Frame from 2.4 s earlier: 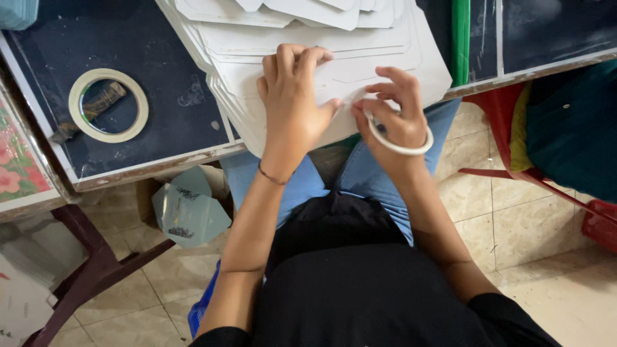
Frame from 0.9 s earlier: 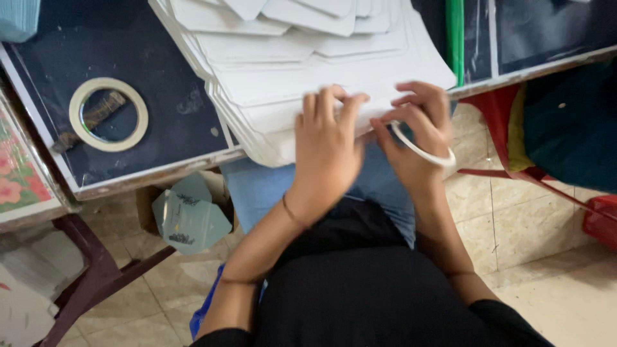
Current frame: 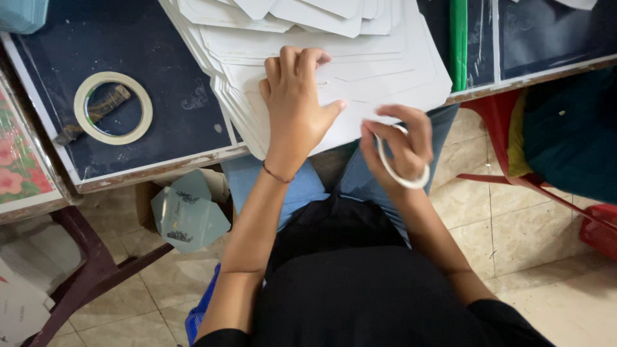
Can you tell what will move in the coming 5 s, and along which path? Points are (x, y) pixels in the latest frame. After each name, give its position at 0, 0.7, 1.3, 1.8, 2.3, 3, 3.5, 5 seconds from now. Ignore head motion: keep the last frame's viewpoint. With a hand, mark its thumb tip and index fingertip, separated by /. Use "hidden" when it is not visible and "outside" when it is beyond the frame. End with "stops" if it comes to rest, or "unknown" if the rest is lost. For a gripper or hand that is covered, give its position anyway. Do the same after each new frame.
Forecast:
thin white tape roll: (402, 157) (366, 167) (424, 140) (405, 126) (397, 152) (399, 161) (407, 178) (380, 165)
left hand: (344, 105)/(323, 66) (298, 149)/(282, 108) (372, 133)/(381, 96) (339, 108)/(331, 60) (328, 106)/(328, 61) (342, 112)/(327, 69) (338, 110)/(327, 70) (293, 155)/(289, 126)
right hand: (367, 124)/(368, 123) (316, 147)/(318, 128) (378, 113)/(387, 117) (361, 105)/(363, 103) (360, 118)/(360, 118) (360, 126)/(361, 129) (367, 148)/(372, 152) (320, 151)/(327, 149)

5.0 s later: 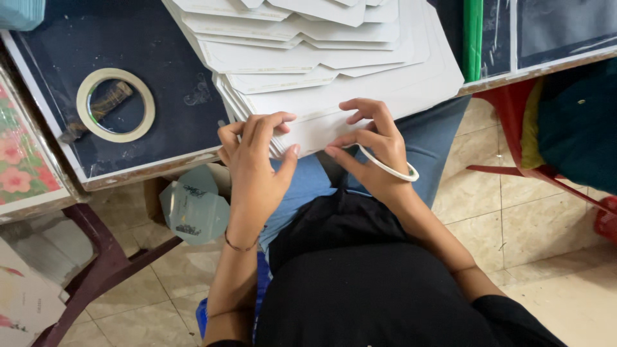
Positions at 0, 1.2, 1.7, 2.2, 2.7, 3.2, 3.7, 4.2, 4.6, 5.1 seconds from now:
thin white tape roll: (388, 161) (433, 132) (429, 123) (412, 139) (370, 164) (410, 152) (436, 143) (421, 126) (412, 154) (358, 159)
left hand: (297, 152)/(293, 122) (331, 144)/(308, 102) (319, 75)/(340, 55) (348, 102)/(332, 55) (291, 150)/(285, 97) (299, 155)/(283, 115) (379, 140)/(378, 101) (340, 102)/(333, 56) (351, 104)/(330, 61) (286, 146)/(270, 100)
right hand: (325, 147)/(333, 145) (378, 120)/(397, 116) (377, 92)/(383, 93) (367, 107)/(370, 110) (314, 152)/(318, 153) (357, 137)/(369, 132) (381, 116)/(396, 118) (376, 97)/(377, 88) (371, 123)/(367, 124) (304, 150)/(310, 150)

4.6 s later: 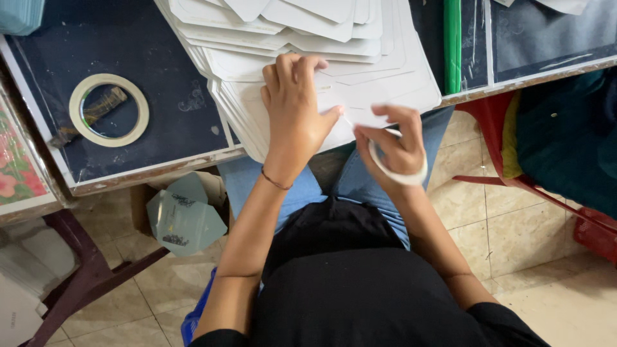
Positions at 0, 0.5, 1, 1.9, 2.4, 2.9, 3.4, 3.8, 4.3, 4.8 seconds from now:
thin white tape roll: (397, 157) (347, 162) (409, 141) (404, 128) (389, 157) (341, 167) (401, 143) (410, 133) (398, 135) (355, 158)
left hand: (340, 111)/(320, 70) (278, 150)/(263, 105) (285, 153)/(272, 118) (328, 106)/(322, 64) (319, 105)/(313, 60) (284, 161)/(268, 113) (326, 142)/(316, 92) (313, 85)/(325, 81) (342, 105)/(320, 61) (280, 135)/(263, 84)
right hand: (359, 129)/(356, 129) (295, 154)/(301, 154) (360, 124)/(371, 125) (359, 103)/(359, 89) (342, 137)/(343, 129) (289, 149)/(295, 146) (357, 126)/(368, 125) (365, 100)/(372, 103) (358, 105)/(360, 108) (304, 144)/(303, 145)

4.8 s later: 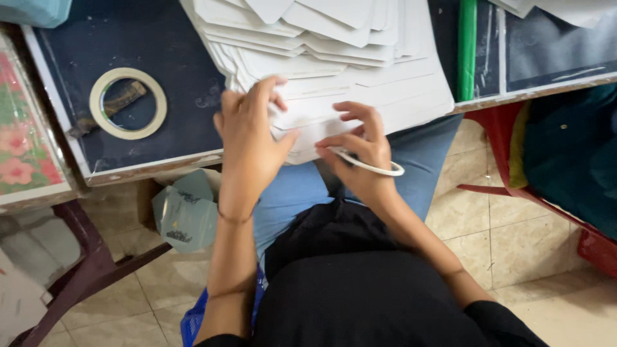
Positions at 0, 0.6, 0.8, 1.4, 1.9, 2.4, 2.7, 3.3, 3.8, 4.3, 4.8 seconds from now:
thin white tape roll: (369, 161) (414, 147) (416, 141) (409, 128) (404, 160) (355, 159) (378, 161) (424, 147) (415, 132) (401, 157) (355, 165)
left hand: (296, 136)/(284, 86) (294, 154)/(281, 112) (312, 145)/(308, 110) (352, 117)/(345, 58) (348, 107)/(332, 66) (291, 151)/(276, 100) (296, 156)/(280, 102) (368, 132)/(378, 105) (344, 110)/(344, 69) (339, 106)/(341, 69) (297, 158)/(284, 110)
right hand: (320, 145)/(319, 146) (370, 124)/(379, 122) (368, 124)/(381, 122) (371, 102)/(370, 104) (368, 129)/(370, 130) (306, 144)/(311, 144) (329, 139)/(338, 131) (379, 117)/(385, 121) (370, 104)/(377, 95) (360, 133)/(361, 127) (307, 150)/(308, 149)

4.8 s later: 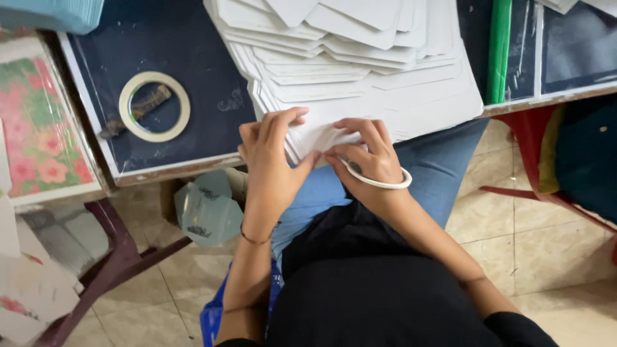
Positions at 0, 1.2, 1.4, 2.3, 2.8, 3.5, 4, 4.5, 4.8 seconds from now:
thin white tape roll: (377, 171) (445, 135) (444, 139) (373, 173) (441, 154) (443, 139) (431, 167) (382, 173) (444, 158)
left hand: (317, 162)/(305, 115) (364, 120)/(368, 71) (370, 119)/(362, 72) (314, 163)/(303, 114) (359, 148)/(358, 101) (370, 114)/(368, 69) (364, 113)/(363, 69) (321, 164)/(311, 116) (322, 165)/(314, 123)
right hand: (328, 155)/(330, 153) (401, 108)/(405, 100) (397, 112)/(401, 113) (324, 155)/(327, 153) (392, 133)/(407, 136) (399, 110)/(400, 112) (384, 143)/(385, 139) (333, 159)/(337, 157) (394, 139)/(402, 138)

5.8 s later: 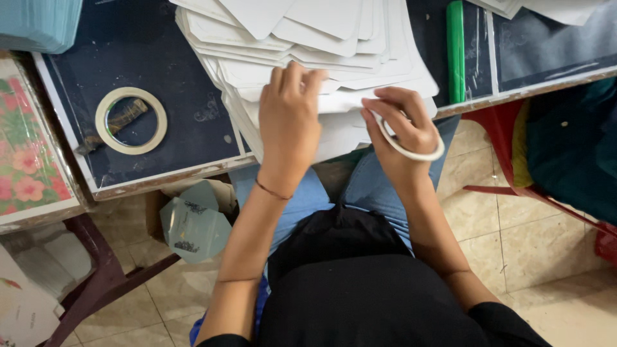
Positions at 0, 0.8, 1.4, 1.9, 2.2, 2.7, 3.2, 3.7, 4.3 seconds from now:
thin white tape roll: (411, 136) (387, 139) (334, 152) (391, 137) (391, 135) (415, 132) (392, 131) (358, 156) (381, 147)
stack of white die-cut paper sheets: (308, 58) (301, 64) (301, 64) (301, 64) (301, 64) (307, 42) (298, 62) stops
left hand: (293, 97)/(320, 78) (332, 112)/(311, 66) (264, 138)/(251, 88) (273, 150)/(253, 96) (314, 137)/(291, 88) (300, 71)/(310, 76) (332, 111)/(310, 71) (285, 116)/(272, 70) (275, 152)/(258, 102)
right hand: (368, 106)/(365, 102) (346, 116)/(349, 116) (284, 145)/(286, 144) (344, 125)/(353, 123) (346, 123)/(358, 124) (363, 90)/(376, 95) (353, 109)/(352, 110) (309, 141)/(308, 137) (334, 127)/(340, 128)

